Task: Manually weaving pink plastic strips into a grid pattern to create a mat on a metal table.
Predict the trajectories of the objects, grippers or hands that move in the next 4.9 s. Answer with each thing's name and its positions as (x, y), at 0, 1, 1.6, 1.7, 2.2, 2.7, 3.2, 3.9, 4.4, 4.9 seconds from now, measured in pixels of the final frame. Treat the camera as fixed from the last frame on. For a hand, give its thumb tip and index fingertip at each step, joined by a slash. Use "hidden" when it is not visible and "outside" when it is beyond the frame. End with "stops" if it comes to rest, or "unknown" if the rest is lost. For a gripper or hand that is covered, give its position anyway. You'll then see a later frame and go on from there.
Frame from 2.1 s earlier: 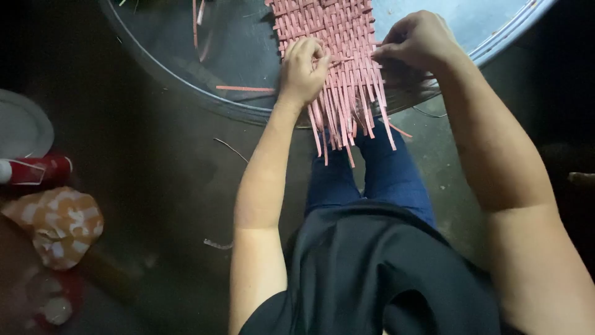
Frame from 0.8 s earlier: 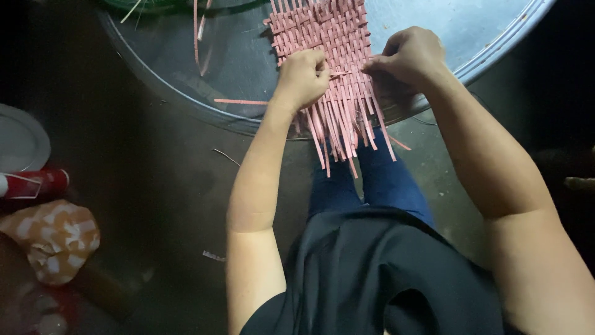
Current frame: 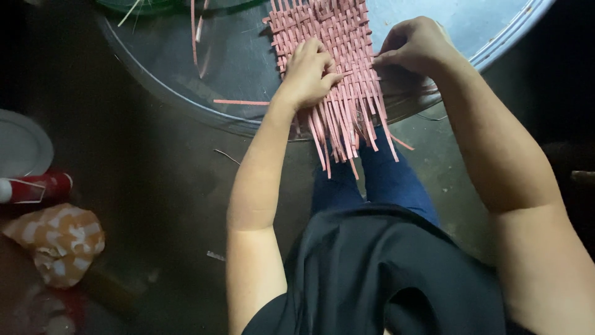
long pink plastic strip: (371, 63) (370, 62) (381, 53) (373, 58) (406, 44) (417, 42) (423, 43) (420, 43) (415, 43) (411, 45)
left hand: (344, 75)/(328, 78) (342, 76)/(327, 77) (331, 70)/(324, 75) (332, 69)/(325, 74) (327, 64)/(324, 68) (328, 74)/(330, 69) (337, 80)/(334, 73) (337, 76)/(333, 75) (334, 75)/(331, 76) (331, 76)/(331, 75)
right hand: (373, 62)/(383, 57) (368, 59)/(382, 54) (386, 40)/(386, 41) (364, 48)/(363, 48) (333, 70)/(341, 68) (347, 54)/(348, 59) (353, 44)/(354, 48) (358, 63)/(359, 73) (357, 68)/(364, 76) (348, 68)/(352, 73)

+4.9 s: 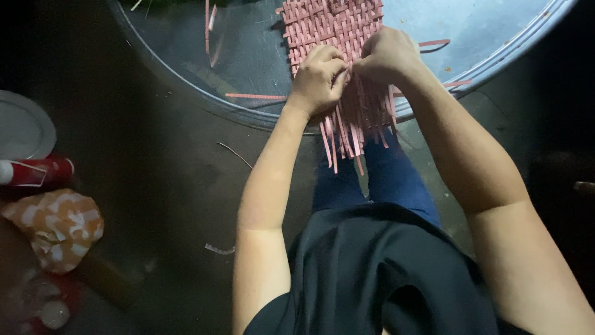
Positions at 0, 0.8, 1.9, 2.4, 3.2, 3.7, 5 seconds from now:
long pink plastic strip: (427, 44) (432, 43) (432, 44) (357, 68) (438, 40) (436, 41) (423, 48)
left hand: (343, 72)/(343, 71) (336, 78)/(343, 68) (343, 76)/(339, 76) (332, 65)/(329, 72) (339, 67)/(326, 74) (324, 59)/(316, 69) (331, 76)/(334, 69)
right hand: (360, 65)/(364, 70) (358, 65)/(370, 70) (354, 65)/(367, 63) (362, 62)/(367, 64) (360, 68)/(367, 65) (353, 70)/(368, 66) (344, 73)/(342, 77)

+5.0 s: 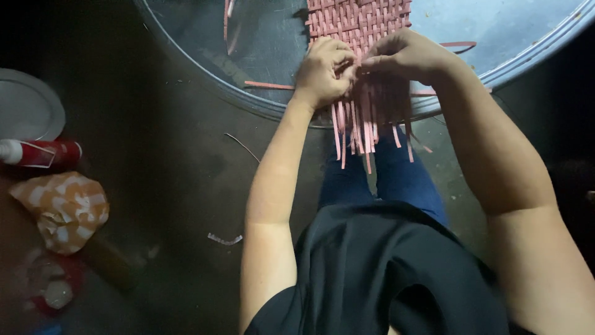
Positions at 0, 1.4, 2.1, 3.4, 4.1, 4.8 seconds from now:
long pink plastic strip: (448, 44) (444, 37) (445, 37) (432, 40) (436, 39) (437, 39)
left hand: (349, 69)/(353, 62) (360, 78)/(356, 71) (359, 77)/(358, 69) (356, 77)/(351, 76) stops
right hand: (364, 66)/(361, 71) (377, 60)/(380, 63) (380, 62)/(380, 65) (377, 77)/(378, 76) (370, 69)/(371, 69) (368, 60)/(372, 63)

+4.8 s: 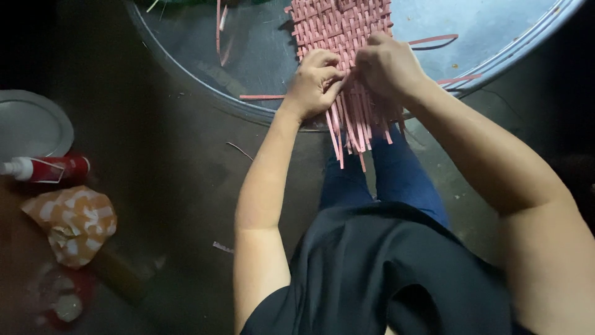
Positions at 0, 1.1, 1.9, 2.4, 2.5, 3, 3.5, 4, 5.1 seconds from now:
long pink plastic strip: (420, 41) (427, 47) (430, 52) (433, 55) (433, 56) (432, 57) (431, 57) (431, 53) (439, 45)
left hand: (344, 80)/(342, 79) (308, 94)/(289, 87) (352, 59)/(352, 56) (350, 61)/(353, 60) (349, 61)/(353, 61) (348, 63)/(347, 73) (347, 62)/(350, 57) (348, 63)/(349, 55) (351, 65)/(352, 54)
right hand: (355, 64)/(360, 67) (368, 62)/(364, 65) (370, 57)/(371, 57) (368, 59)/(368, 57) (368, 59)/(368, 59) (365, 61)/(369, 63) (363, 61)/(368, 64) (366, 61)/(368, 64) (363, 62)/(367, 57)

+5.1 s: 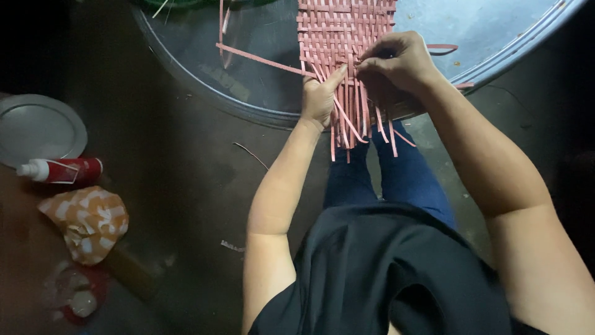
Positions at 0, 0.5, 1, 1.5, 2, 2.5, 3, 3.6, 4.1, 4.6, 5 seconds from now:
long pink plastic strip: (434, 47) (434, 44) (424, 39) (423, 38) (421, 38) (420, 40) (420, 40) (420, 41) (419, 42) (435, 37) (432, 48)
left hand: (346, 68)/(347, 57) (347, 79)/(347, 71) (326, 102)/(322, 96) (322, 83)/(328, 84) (327, 83)/(329, 87) (322, 77)/(331, 77) (322, 72)/(330, 72) (327, 67)/(328, 73) (325, 73)/(325, 72) (320, 108)/(316, 111) (315, 97)/(309, 94)
right hand: (359, 65)/(362, 60) (355, 62)/(367, 64) (355, 76)/(363, 56) (356, 76)/(353, 67) (355, 77)/(353, 69) (357, 77)/(354, 70) (363, 78)/(358, 71) (360, 92)/(349, 72) (360, 86)/(348, 70) (369, 67)/(367, 48) (364, 70)/(360, 52)

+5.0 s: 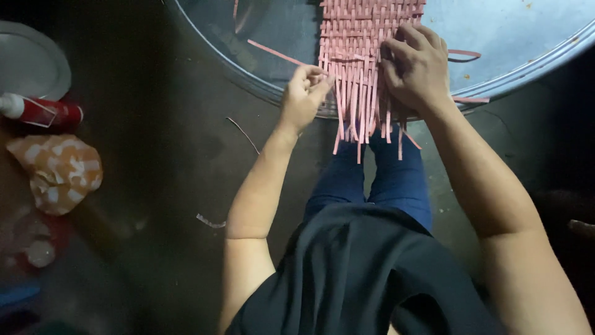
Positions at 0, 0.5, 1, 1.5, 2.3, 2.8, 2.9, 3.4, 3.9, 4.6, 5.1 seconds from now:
pink woven mat: (366, 43) (379, 36) (359, 9) (361, 6) (359, 8) (361, 8) (362, 9) (363, 5) (364, 2) (363, 9) (362, 8)
long pink plastic strip: (455, 52) (460, 61) outside (428, 6) (430, 10) (432, 14) (434, 17) (435, 11) outside (435, 7) (432, 5)
left hand: (331, 79)/(324, 75) (369, 60)/(363, 50) (348, 39)/(348, 20) (351, 31)/(356, 32) (343, 27)/(349, 22) (346, 30)/(353, 24) (347, 31)/(352, 24) (342, 27)/(347, 17) (354, 25)/(359, 16) (351, 31)/(360, 20) (350, 33)/(356, 22)
right hand: (384, 62)/(384, 43) (393, 56)/(391, 47) (362, 28)/outside (360, 21)/(366, 16) (361, 20)/(367, 30) (362, 22)/(372, 31) (365, 21)/(370, 22) (364, 24)/(368, 26) (365, 24)/(371, 21) (362, 28)/(371, 31) (357, 31)/(368, 33)

